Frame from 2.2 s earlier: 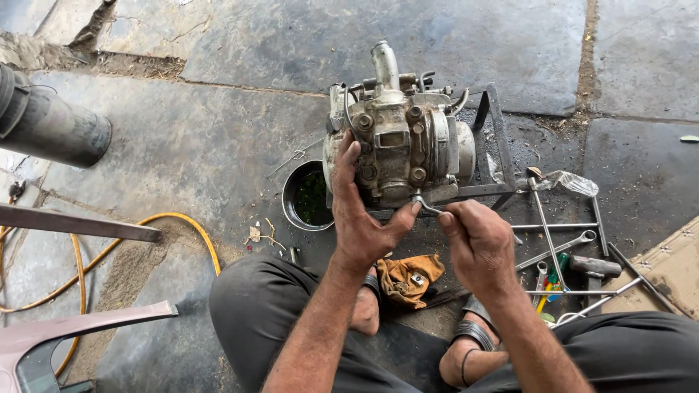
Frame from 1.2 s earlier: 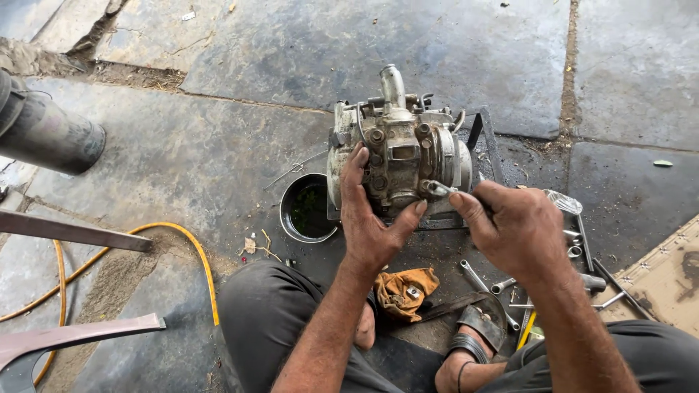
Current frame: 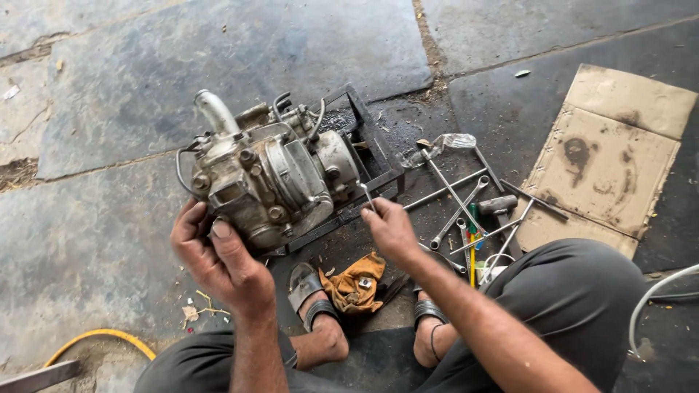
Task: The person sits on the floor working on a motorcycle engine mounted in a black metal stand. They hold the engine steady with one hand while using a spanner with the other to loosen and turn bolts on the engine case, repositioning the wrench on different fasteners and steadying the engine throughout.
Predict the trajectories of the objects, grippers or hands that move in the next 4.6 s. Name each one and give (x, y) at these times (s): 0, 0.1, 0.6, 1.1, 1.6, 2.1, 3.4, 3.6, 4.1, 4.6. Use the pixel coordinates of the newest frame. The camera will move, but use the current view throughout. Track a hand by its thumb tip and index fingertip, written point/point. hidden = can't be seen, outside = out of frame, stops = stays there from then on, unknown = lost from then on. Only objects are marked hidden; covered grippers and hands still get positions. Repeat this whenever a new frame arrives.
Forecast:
small silver ring spanner: (371, 203) (368, 205) (363, 200) (367, 190) (363, 194) (363, 191) (360, 194) (360, 195) (365, 198) (367, 199)
left hand: (218, 226)/(208, 209) (216, 228)/(202, 208) (239, 229)/(206, 205) (245, 228)/(210, 203) (264, 230)/(207, 205) (290, 222)/(210, 206) (288, 221)/(206, 204) (283, 222)/(203, 206) stops
right hand: (364, 211)/(364, 219) (364, 211)/(363, 221) (363, 206)/(365, 209) (370, 198)/(372, 205) (370, 209)/(372, 206) (364, 187)/(373, 216) (360, 202)/(367, 206) (367, 212)/(371, 208) (367, 204)/(369, 211) (370, 210)/(371, 210)

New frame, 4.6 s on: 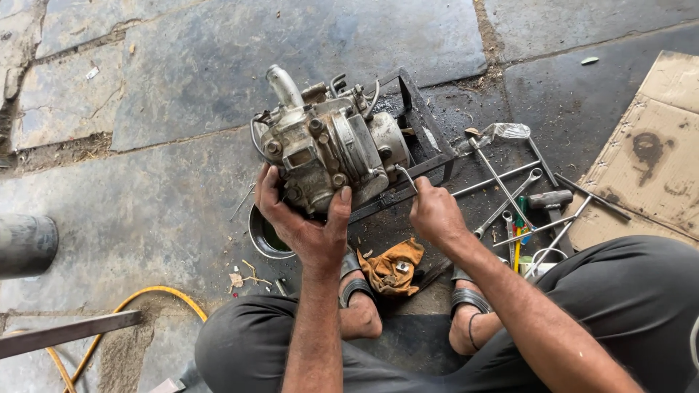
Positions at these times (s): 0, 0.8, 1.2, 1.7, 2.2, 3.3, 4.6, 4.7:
small silver ring spanner: (413, 183) (394, 204) (396, 206) (397, 211) (397, 209) (402, 209) (394, 202) (392, 202)
left hand: (341, 190)/(271, 170) (349, 207)/(269, 180) (348, 205)/(271, 179) (345, 204)/(269, 181) (351, 199)/(271, 175) (345, 200)/(272, 177) (239, 239)/(257, 230) (305, 236)/(310, 228)
right hand: (415, 195)/(416, 195) (405, 217)/(399, 200) (400, 216)/(397, 195) (398, 222)/(395, 192) (400, 224)/(406, 211) (400, 226)/(403, 216) (407, 231)/(409, 208) (402, 228)/(406, 207)

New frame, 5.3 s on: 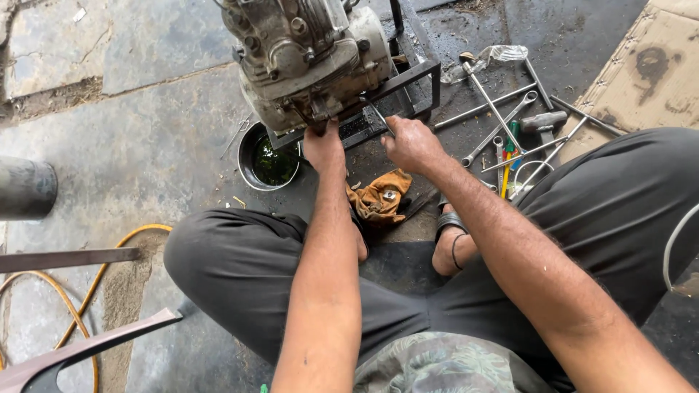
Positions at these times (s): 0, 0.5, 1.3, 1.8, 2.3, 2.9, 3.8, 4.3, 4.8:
small silver ring spanner: (384, 122) (382, 119) (388, 152) (383, 134) (387, 123) (381, 127) (392, 128) (392, 124) (392, 119)
left hand: (334, 119)/(325, 125) (327, 128)/(330, 131) (385, 135)/(380, 138) (391, 139)/(386, 142) (379, 127)/(379, 128) (366, 131)/(369, 134) (356, 141)/(353, 145) (255, 121)/(234, 102) (233, 110)/(217, 70)
right hand: (384, 141)/(391, 127) (388, 137)/(390, 126) (390, 162)/(396, 167) (387, 162)/(395, 152) (394, 135)/(392, 123) (396, 152)/(402, 150) (392, 134)/(398, 139) (384, 130)/(385, 118) (404, 130)/(401, 125)

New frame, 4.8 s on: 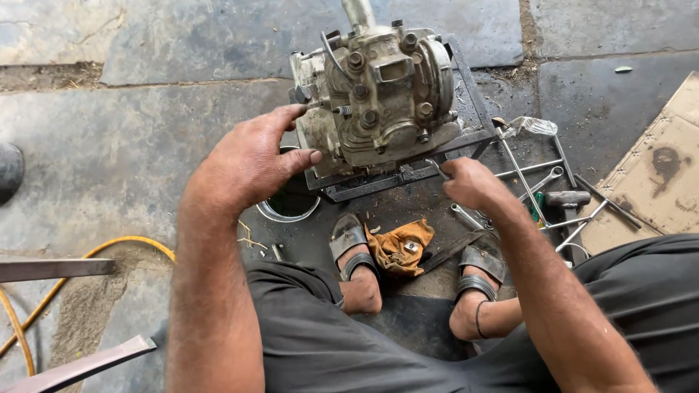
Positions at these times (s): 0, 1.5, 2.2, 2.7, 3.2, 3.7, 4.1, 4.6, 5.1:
small silver ring spanner: (441, 172) (432, 176) (428, 174) (423, 182) (424, 204) (425, 222) (406, 210) stops
left hand: (316, 157)/(298, 106) (338, 165)/(319, 106) (326, 168)/(305, 108) (330, 163)/(311, 101) (334, 163)/(313, 105) (336, 164)/(317, 100) (334, 159)/(316, 104) (337, 161)/(320, 108) (335, 163)/(321, 108)
right hand: (455, 188)/(446, 179) (432, 193)/(435, 189) (429, 186)/(427, 183) (429, 198)/(420, 189) (419, 191)/(425, 184) (433, 232)/(438, 231) (419, 161)/(415, 162) (414, 159)/(409, 158) (407, 158)/(408, 158)

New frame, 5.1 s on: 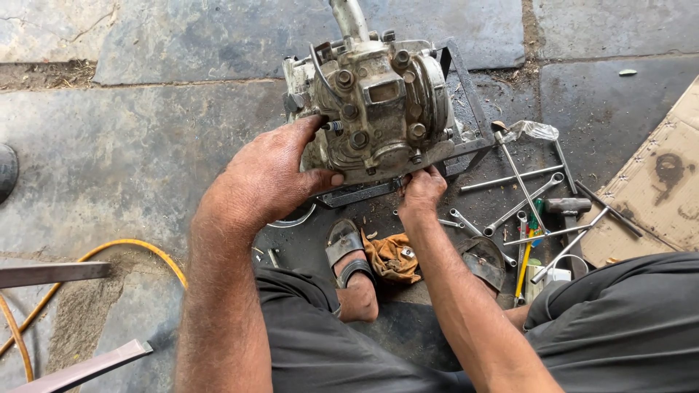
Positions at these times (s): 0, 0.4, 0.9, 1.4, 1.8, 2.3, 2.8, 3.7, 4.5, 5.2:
left hand: (338, 179)/(322, 119) (333, 181)/(310, 122) (332, 181)/(310, 120) (332, 182)/(309, 117) (333, 184)/(311, 120) (331, 186)/(308, 123) (329, 188)/(306, 126) (319, 193)/(299, 133) (320, 193)/(298, 136) (314, 193)/(294, 136)

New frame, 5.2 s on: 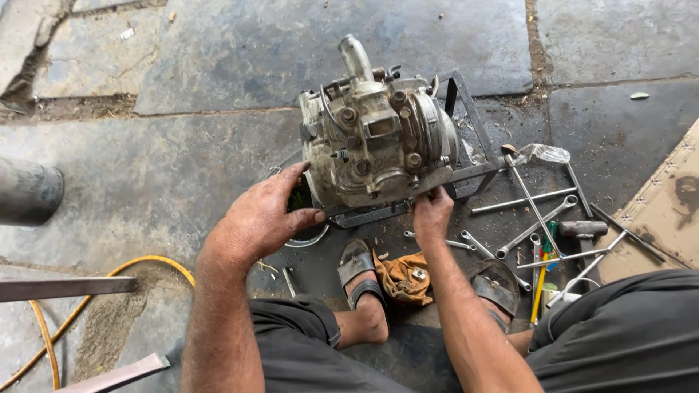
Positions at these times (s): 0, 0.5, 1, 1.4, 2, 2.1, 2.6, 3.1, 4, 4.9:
left hand: (319, 217)/(302, 165) (323, 217)/(302, 163) (323, 218)/(302, 163) (324, 218)/(303, 162) (324, 218)/(302, 160) (324, 219)/(301, 161) (324, 219)/(301, 162) (327, 218)/(307, 162) (328, 220)/(309, 163) (412, 212)/(410, 205)
right hand: (418, 185)/(415, 189) (421, 184)/(420, 193) (417, 187)/(415, 190) (415, 187)/(412, 193) (415, 188)/(412, 193) (415, 189)/(413, 193) (417, 189)/(413, 196) (426, 190)/(425, 199) (413, 189)/(415, 191) (417, 191)/(417, 188)

